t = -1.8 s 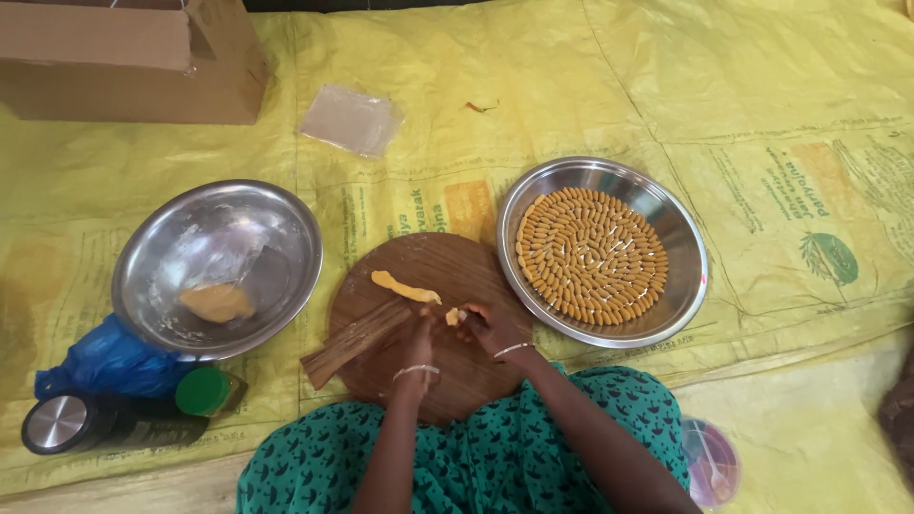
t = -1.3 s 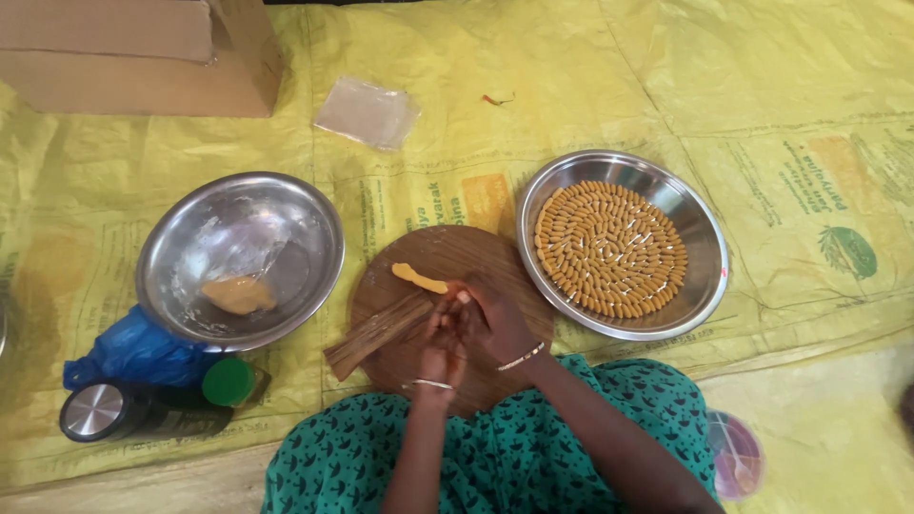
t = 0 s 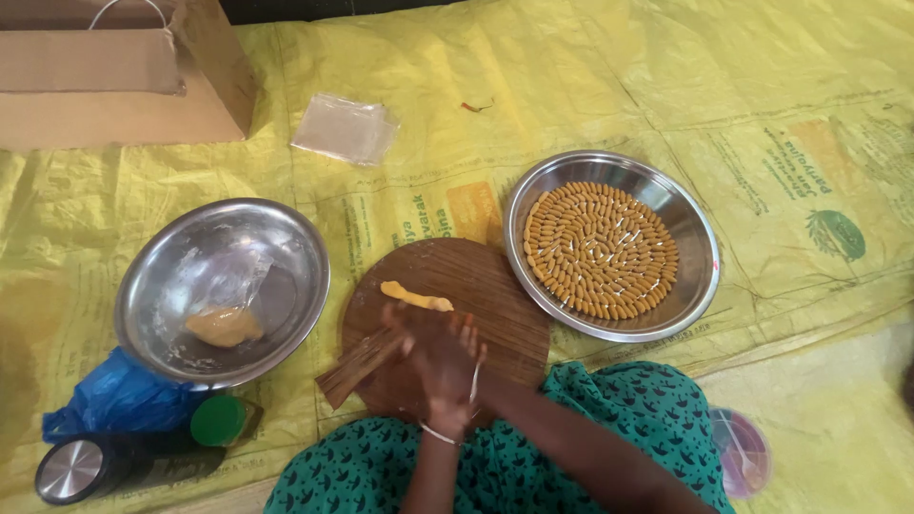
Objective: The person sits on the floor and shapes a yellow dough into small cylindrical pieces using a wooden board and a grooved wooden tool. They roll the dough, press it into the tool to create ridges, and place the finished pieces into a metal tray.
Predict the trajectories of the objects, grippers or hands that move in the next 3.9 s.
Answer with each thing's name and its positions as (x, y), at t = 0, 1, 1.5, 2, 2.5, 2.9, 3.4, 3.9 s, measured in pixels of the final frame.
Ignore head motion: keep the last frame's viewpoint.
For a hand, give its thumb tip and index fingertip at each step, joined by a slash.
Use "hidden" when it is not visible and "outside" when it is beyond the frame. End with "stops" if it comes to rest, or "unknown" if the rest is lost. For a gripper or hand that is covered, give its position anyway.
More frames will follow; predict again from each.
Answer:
left hand: (406, 343)/(442, 308) (390, 337)/(422, 314) (408, 343)/(433, 310) (396, 344)/(428, 307) (401, 342)/(451, 300) (405, 347)/(449, 310) (401, 343)/(432, 310) (406, 342)/(435, 315)
right hand: (421, 338)/(462, 309) (413, 344)/(409, 301) (412, 386)/(410, 330) (415, 389)/(405, 338) (416, 341)/(477, 293) (412, 341)/(449, 303) (409, 336)/(437, 299) (404, 350)/(392, 308)

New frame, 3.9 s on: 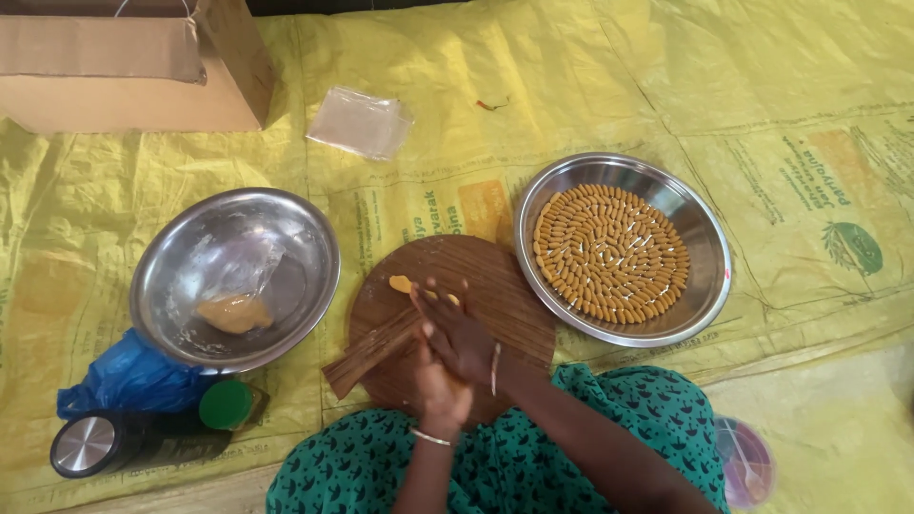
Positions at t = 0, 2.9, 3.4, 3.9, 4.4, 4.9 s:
right hand: (409, 344)/(399, 302) (492, 315)/(482, 310) (489, 311)/(485, 323) (488, 307)/(483, 311) (482, 301)/(467, 303) (454, 345)/(447, 336)

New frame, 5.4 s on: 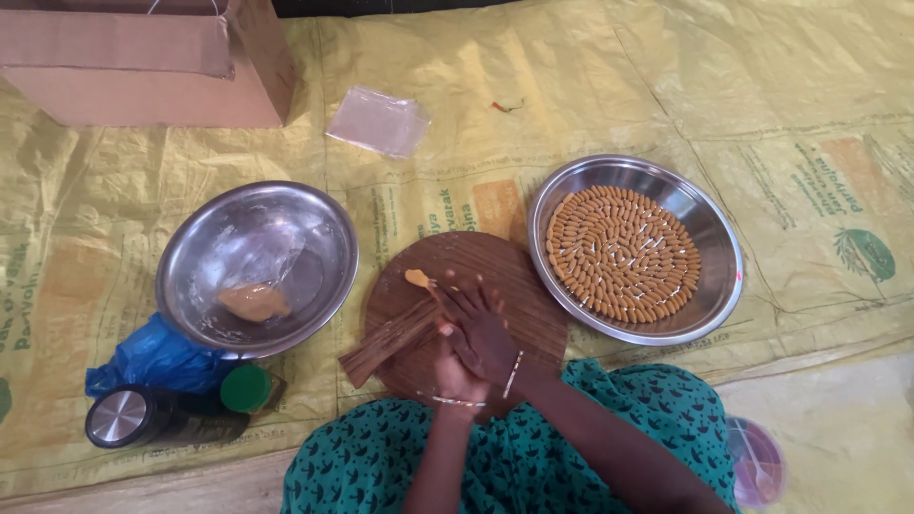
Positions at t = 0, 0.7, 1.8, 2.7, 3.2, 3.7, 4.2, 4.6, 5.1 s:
left hand: (432, 322)/(462, 297) (420, 330)/(464, 299) (393, 327)/(429, 290) (407, 325)/(451, 298) (410, 329)/(452, 298) (428, 326)/(465, 304) (419, 328)/(457, 307) (421, 331)/(458, 310) (420, 329)/(448, 303)
right hand: (445, 339)/(438, 294) (432, 329)/(460, 285) (411, 359)/(420, 306) (419, 354)/(420, 312) (402, 346)/(411, 303) (431, 325)/(466, 298) (431, 322)/(444, 292) (413, 330)/(436, 290) (427, 330)/(440, 295)

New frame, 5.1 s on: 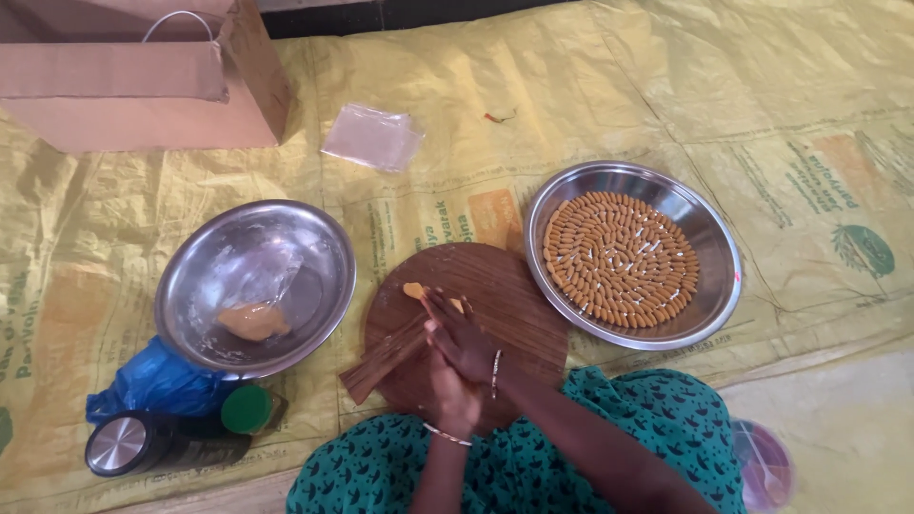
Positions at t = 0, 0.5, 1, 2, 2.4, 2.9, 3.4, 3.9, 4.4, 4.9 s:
small yellow dough piece: hidden hidden (497, 304) (507, 301) (511, 300) (512, 295) stops
left hand: (421, 342)/(449, 314) (431, 340)/(420, 316) (397, 332)/(401, 313) (410, 334)/(433, 323) (414, 335)/(436, 325) (414, 335)/(437, 324) (420, 336)/(442, 327) (456, 344)/(459, 309) (459, 338)/(461, 310) (469, 335)/(495, 327)
right hand: (429, 343)/(440, 307) (435, 342)/(426, 332) (500, 304)/(490, 306) (512, 301)/(512, 298) (519, 307)/(514, 300) (520, 302)/(516, 293) (473, 325)/(470, 306) (466, 315)/(464, 302) (469, 318)/(469, 309) (502, 350)/(500, 350)

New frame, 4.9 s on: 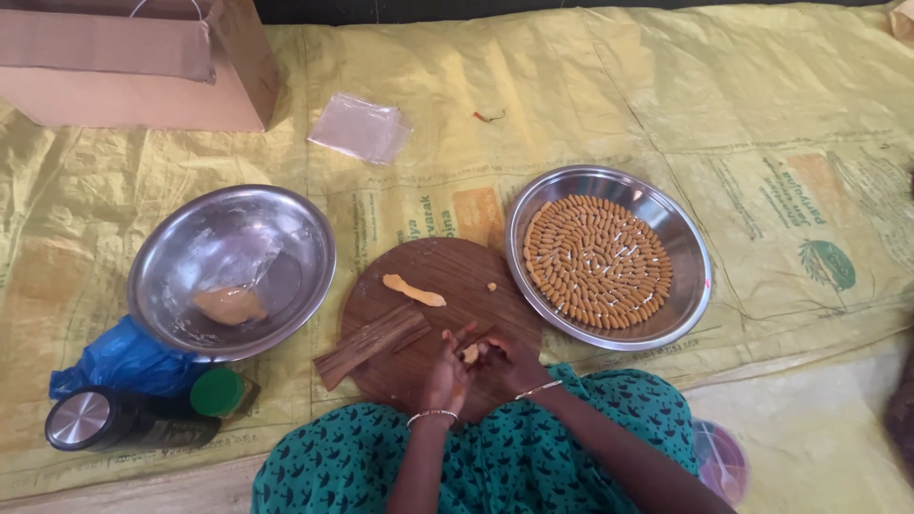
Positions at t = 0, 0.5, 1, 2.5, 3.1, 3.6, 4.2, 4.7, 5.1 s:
small yellow dough piece: (470, 353) hidden hidden hidden hidden hidden hidden (490, 318) (488, 324)
left hand: (448, 329)/(474, 323) (431, 332)/(447, 313) (397, 333)/(428, 303) (373, 343)/(401, 308) (396, 348)/(418, 319) (388, 356)/(417, 321) (443, 334)/(421, 298) (466, 352)/(461, 329) (461, 360)/(458, 340)
right hand: (480, 345)/(477, 346) (422, 316)/(415, 296) (396, 329)/(417, 288) (388, 388)/(385, 334) (401, 349)/(399, 311) (390, 375)/(385, 336) (444, 361)/(434, 351) (491, 310)/(485, 311) (488, 316)/(481, 325)

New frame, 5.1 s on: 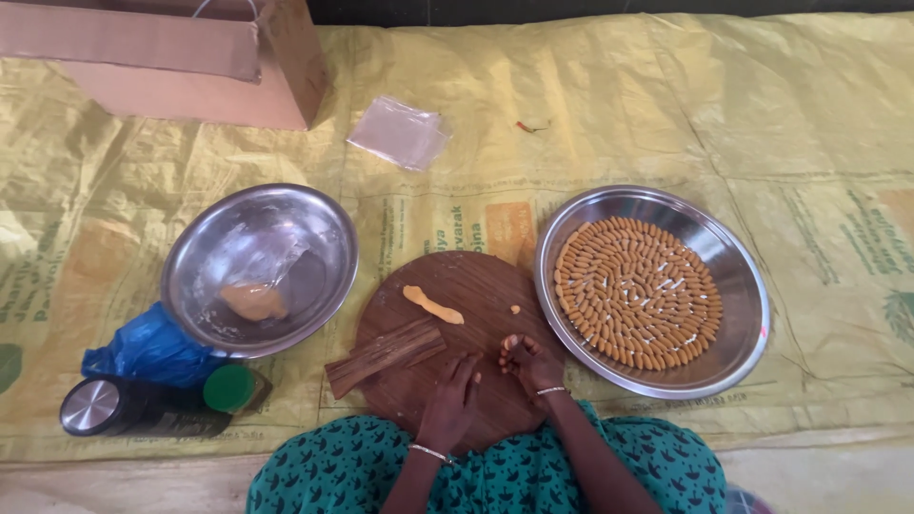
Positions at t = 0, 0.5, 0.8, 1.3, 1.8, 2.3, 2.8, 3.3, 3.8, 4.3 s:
small yellow dough piece: (510, 341) (489, 368) (487, 373) (479, 367) (456, 352) (453, 346) (453, 350) (451, 350) (442, 328) (439, 335)
left hand: (477, 376)/(476, 354) (494, 379)/(487, 354) (490, 378)/(483, 370) (480, 368)/(480, 365) (451, 342)/(461, 357) (449, 342)/(458, 338) (455, 344)/(457, 348) (449, 341)/(456, 345) (433, 329)/(450, 315) (436, 330)/(449, 334)
right hand: (511, 333)/(503, 341) (491, 355)/(478, 367) (492, 357)/(481, 380) (496, 358)/(484, 383) (482, 359)/(479, 360) (483, 360)/(485, 356) (481, 363)/(482, 359) (483, 366)/(484, 362) stops

